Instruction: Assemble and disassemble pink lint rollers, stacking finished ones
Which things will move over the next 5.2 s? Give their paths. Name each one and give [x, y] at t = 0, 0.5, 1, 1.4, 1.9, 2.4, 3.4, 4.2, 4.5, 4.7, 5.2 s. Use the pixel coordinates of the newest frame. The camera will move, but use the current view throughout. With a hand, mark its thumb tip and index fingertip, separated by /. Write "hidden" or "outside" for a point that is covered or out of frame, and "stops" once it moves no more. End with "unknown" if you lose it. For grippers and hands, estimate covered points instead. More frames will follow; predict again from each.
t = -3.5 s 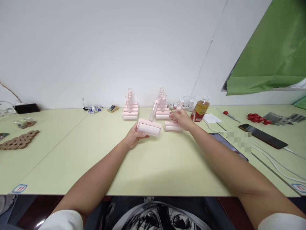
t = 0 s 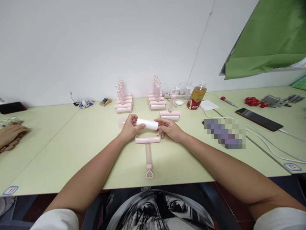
translucent roller cover: [121, 123] [121, 123] [121, 123] [121, 123] [121, 123] [121, 123] [121, 123] [132, 122] [132, 120] [126, 120] [126, 120]
white adhesive roll: [147, 125] [147, 125] [145, 123] [148, 125] [154, 120] [155, 119] [111, 117] stops
round pink end cap: hidden hidden [157, 129] [156, 132] [155, 132] [155, 132] [155, 132] [155, 132] [156, 132] [151, 132] [145, 131]
round pink end cap: hidden hidden hidden hidden [141, 122] [146, 134] [146, 134] [146, 134] [146, 134] [145, 133] [138, 131]
left hand: [146, 125]/[137, 120] [147, 126]/[137, 121] [144, 121]/[133, 118] [146, 122]/[136, 119] [145, 121]/[142, 121] [144, 126]/[145, 122] [115, 113]/[113, 109] [130, 121]/[130, 118] [132, 121]/[134, 118] [145, 131]/[148, 132] [141, 134]/[146, 136]
right hand: [157, 128]/[154, 121] [157, 128]/[154, 122] [156, 131]/[152, 125] [153, 133]/[152, 121] [160, 121]/[161, 116] [162, 119]/[162, 115] [155, 128]/[154, 126] [156, 127]/[155, 126] [157, 126]/[157, 126] [155, 128]/[154, 126] [153, 129]/[153, 127]

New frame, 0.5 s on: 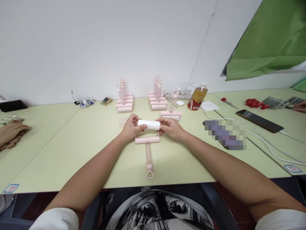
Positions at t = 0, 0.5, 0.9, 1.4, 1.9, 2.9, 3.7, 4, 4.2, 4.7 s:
translucent roller cover: [122, 123] [122, 123] [122, 123] [122, 123] [122, 123] [122, 123] [133, 122] [133, 119] [128, 119] [128, 119]
white adhesive roll: [149, 125] [146, 123] [149, 124] [156, 120] [156, 118] [113, 116] stops
round pink end cap: hidden [158, 128] [157, 131] [155, 132] [155, 132] [155, 132] [156, 132] [156, 131] [152, 132] [145, 131]
round pink end cap: hidden hidden hidden [142, 121] [146, 134] [146, 134] [146, 134] [146, 134] [146, 132] [139, 131]
left hand: [148, 126]/[138, 120] [145, 120]/[134, 118] [147, 122]/[137, 119] [146, 120]/[143, 121] [145, 126]/[146, 122] [116, 112]/[114, 108] [130, 121]/[131, 118] [133, 120]/[135, 118] [146, 131]/[148, 132] [142, 134]/[146, 136]
right hand: [158, 128]/[155, 122] [157, 131]/[153, 125] [154, 133]/[153, 121] [161, 121]/[162, 116] [163, 119]/[163, 115] [156, 128]/[155, 126] [156, 127]/[156, 126] [158, 126]/[158, 126] [156, 128]/[155, 126] [154, 129]/[153, 127]

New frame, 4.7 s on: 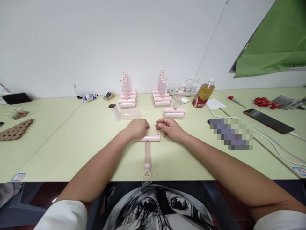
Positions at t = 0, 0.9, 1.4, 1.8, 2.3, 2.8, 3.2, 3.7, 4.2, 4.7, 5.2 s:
pink lint roller (head frame): [149, 139] [150, 134] [148, 126] [149, 129] [150, 131] [133, 110] [134, 115] [134, 119] [137, 120] stops
round pink end cap: [149, 127] [135, 124] stops
round pink end cap: [142, 127] [128, 124] stops
clear pink handle tube: [148, 153] [150, 149] [156, 129] [159, 131] [159, 131] [158, 124] [154, 126] stops
pink heart-loop handle cap: [148, 171] [153, 166] hidden hidden hidden hidden hidden hidden hidden hidden hidden
left hand: [144, 130]/[148, 132] [152, 135]/[145, 136] [150, 119]/[148, 119] [153, 129]/[152, 129] [153, 131]/[153, 129] [135, 112]/[134, 113] [129, 116]/[129, 119] [129, 118]/[131, 119] [135, 116]/[136, 108] [131, 121]/[134, 111] [137, 120]/[136, 113]
right hand: [157, 125]/[156, 124] [161, 122]/[162, 121] [159, 136]/[155, 130] [159, 135]/[156, 131] [159, 136]/[156, 133] [161, 130]/[159, 125] [159, 132]/[157, 128] stops

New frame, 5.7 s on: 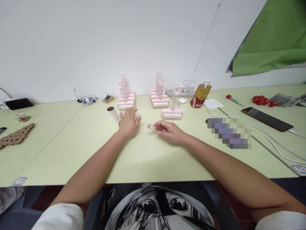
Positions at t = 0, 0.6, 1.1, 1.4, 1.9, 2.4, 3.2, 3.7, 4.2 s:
clear pink handle tube: [152, 127] [149, 121] [151, 130] [151, 129] [150, 130] [136, 118] [105, 115] [109, 115] [112, 115]
pink heart-loop handle cap: hidden [160, 124] [156, 130] [156, 129] [157, 130] [170, 114] [160, 125] [159, 126] [158, 127]
left hand: [139, 117]/[137, 111] [142, 117]/[143, 118] [157, 134]/[155, 131] [157, 133]/[155, 130] [158, 133]/[150, 128] [142, 119]/[136, 114] [109, 123]/[102, 112] [116, 119]/[108, 114] [119, 119]/[109, 110]
right hand: [157, 133]/[154, 128] [157, 125]/[160, 130] [156, 128]/[161, 134] [157, 127]/[161, 134] [157, 126]/[163, 133] [171, 111]/[173, 120] [158, 123]/[163, 129] [158, 124]/[163, 131] [157, 128]/[162, 130]

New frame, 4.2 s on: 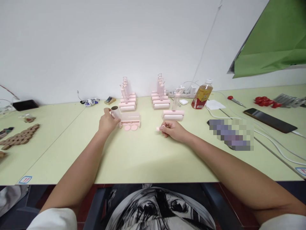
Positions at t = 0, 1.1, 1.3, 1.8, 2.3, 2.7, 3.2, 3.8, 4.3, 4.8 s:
pink lint roller with heart handle: [173, 113] [173, 113] [173, 113] [173, 113] [171, 113] [156, 128] [130, 115] [130, 118] [158, 123] [156, 143]
pink heart-loop handle cap: [159, 128] [112, 104] [110, 108] [110, 110] stops
translucent roller cover: hidden hidden hidden hidden [171, 118] [162, 129] [163, 112] [159, 117] stops
white adhesive roll: hidden hidden hidden hidden hidden hidden [138, 114] [138, 117] [163, 120] [155, 134]
left hand: [120, 120]/[111, 111] [116, 104]/[116, 107] [111, 105]/[112, 109] [114, 109]/[110, 107] [136, 115]/[136, 109] [156, 130]/[153, 128] [131, 114]/[131, 116] [130, 114]/[131, 119] [154, 131]/[154, 124] [151, 136]/[145, 131]
right hand: [158, 129]/[163, 131] [156, 137]/[154, 133] [156, 137]/[154, 133] [166, 120]/[165, 118] [173, 121]/[174, 112] [161, 132]/[162, 112] [163, 122]/[162, 111] [165, 120]/[161, 113] [159, 119]/[155, 120] [154, 139]/[152, 137]

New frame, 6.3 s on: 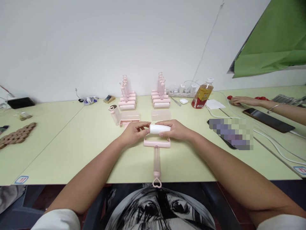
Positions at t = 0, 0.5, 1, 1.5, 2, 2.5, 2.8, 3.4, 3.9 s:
white adhesive roll: [160, 129] [160, 130] [158, 124] [155, 126] [154, 125] [148, 116] [150, 117] [140, 112] [145, 114]
round pink end cap: hidden [148, 131] [144, 125] [142, 125] [142, 129] [145, 126] [148, 128] [156, 129] [156, 129]
round pink end cap: hidden hidden hidden hidden [167, 129] [158, 128] [160, 128] [163, 128] [164, 128]
left hand: [150, 130]/[151, 125] [148, 132]/[151, 128] [144, 125]/[148, 123] [142, 121]/[144, 121] [147, 123]/[148, 125] [146, 119]/[147, 117] [147, 119]/[147, 119] [137, 117]/[139, 114] [141, 119]/[142, 119]
right hand: [159, 136]/[154, 126] [159, 137]/[155, 127] [166, 119]/[159, 118] [167, 127]/[159, 123] [167, 130]/[160, 122] [155, 126]/[156, 122] [153, 128]/[150, 127] [164, 129]/[160, 127] [161, 120]/[161, 115]

